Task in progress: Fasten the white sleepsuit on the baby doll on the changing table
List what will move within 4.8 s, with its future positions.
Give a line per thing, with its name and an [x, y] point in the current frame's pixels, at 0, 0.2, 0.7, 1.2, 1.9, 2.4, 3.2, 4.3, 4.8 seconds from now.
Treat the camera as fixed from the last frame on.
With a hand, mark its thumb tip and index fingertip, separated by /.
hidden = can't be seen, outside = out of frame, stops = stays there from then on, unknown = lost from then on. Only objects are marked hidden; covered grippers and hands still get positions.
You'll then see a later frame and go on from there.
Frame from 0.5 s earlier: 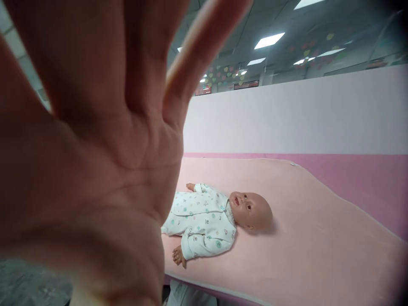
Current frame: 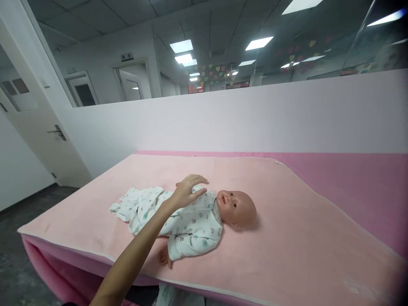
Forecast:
blue-tipped thermometer: hidden hidden hidden hidden [221, 201] [237, 219] [260, 245] stops
white patterned sleepsuit: [175, 221] [175, 221] [166, 213] [165, 214] stops
left hand: [207, 189]/[210, 183] [215, 209]/[219, 202] [195, 186]/[196, 185] [197, 188]/[198, 187] [194, 190]/[200, 189] [212, 209]/[214, 208] [205, 200]/[209, 198] [206, 206]/[208, 204] [205, 207]/[210, 204]

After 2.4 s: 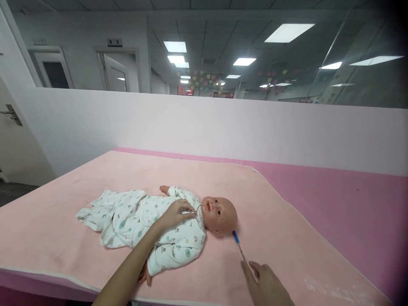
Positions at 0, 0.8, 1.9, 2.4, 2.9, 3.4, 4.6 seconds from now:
blue-tipped thermometer: [223, 229] [241, 253] stops
left hand: [196, 216]/[198, 215] [190, 206]/[194, 204] [190, 213]/[192, 210] [189, 213]/[194, 210] [189, 211]/[192, 211] [189, 212]/[191, 205] [175, 220]/[179, 212]

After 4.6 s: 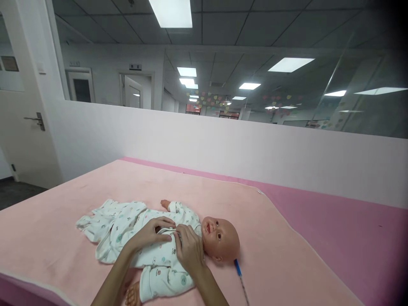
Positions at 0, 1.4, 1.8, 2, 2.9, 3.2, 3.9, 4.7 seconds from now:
left hand: [173, 239]/[178, 230] [172, 233]/[178, 232] [171, 233]/[177, 231] [171, 234]/[176, 232] [172, 236]/[174, 235] [171, 239]/[172, 237] [171, 230]/[171, 235] [168, 229]/[165, 230]

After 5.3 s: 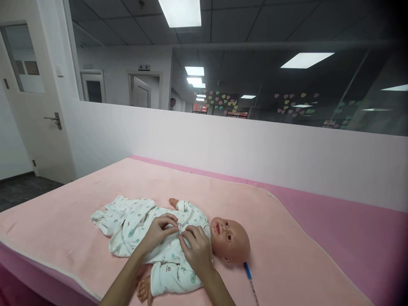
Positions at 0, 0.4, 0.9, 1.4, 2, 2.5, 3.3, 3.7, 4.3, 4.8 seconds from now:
left hand: [179, 228]/[179, 229] [177, 226]/[177, 227] [175, 228]/[171, 229] [175, 224]/[174, 226] [149, 223]/[153, 224] [164, 221]/[170, 222] [163, 232]/[166, 224] [164, 231]/[168, 224] [163, 230]/[166, 221] [162, 231]/[163, 218]
right hand: [182, 235]/[182, 237] [182, 235]/[182, 237] [182, 235]/[182, 237] [182, 236]/[182, 238] [168, 234]/[168, 235] [169, 231]/[168, 233] [170, 228]/[168, 231] stops

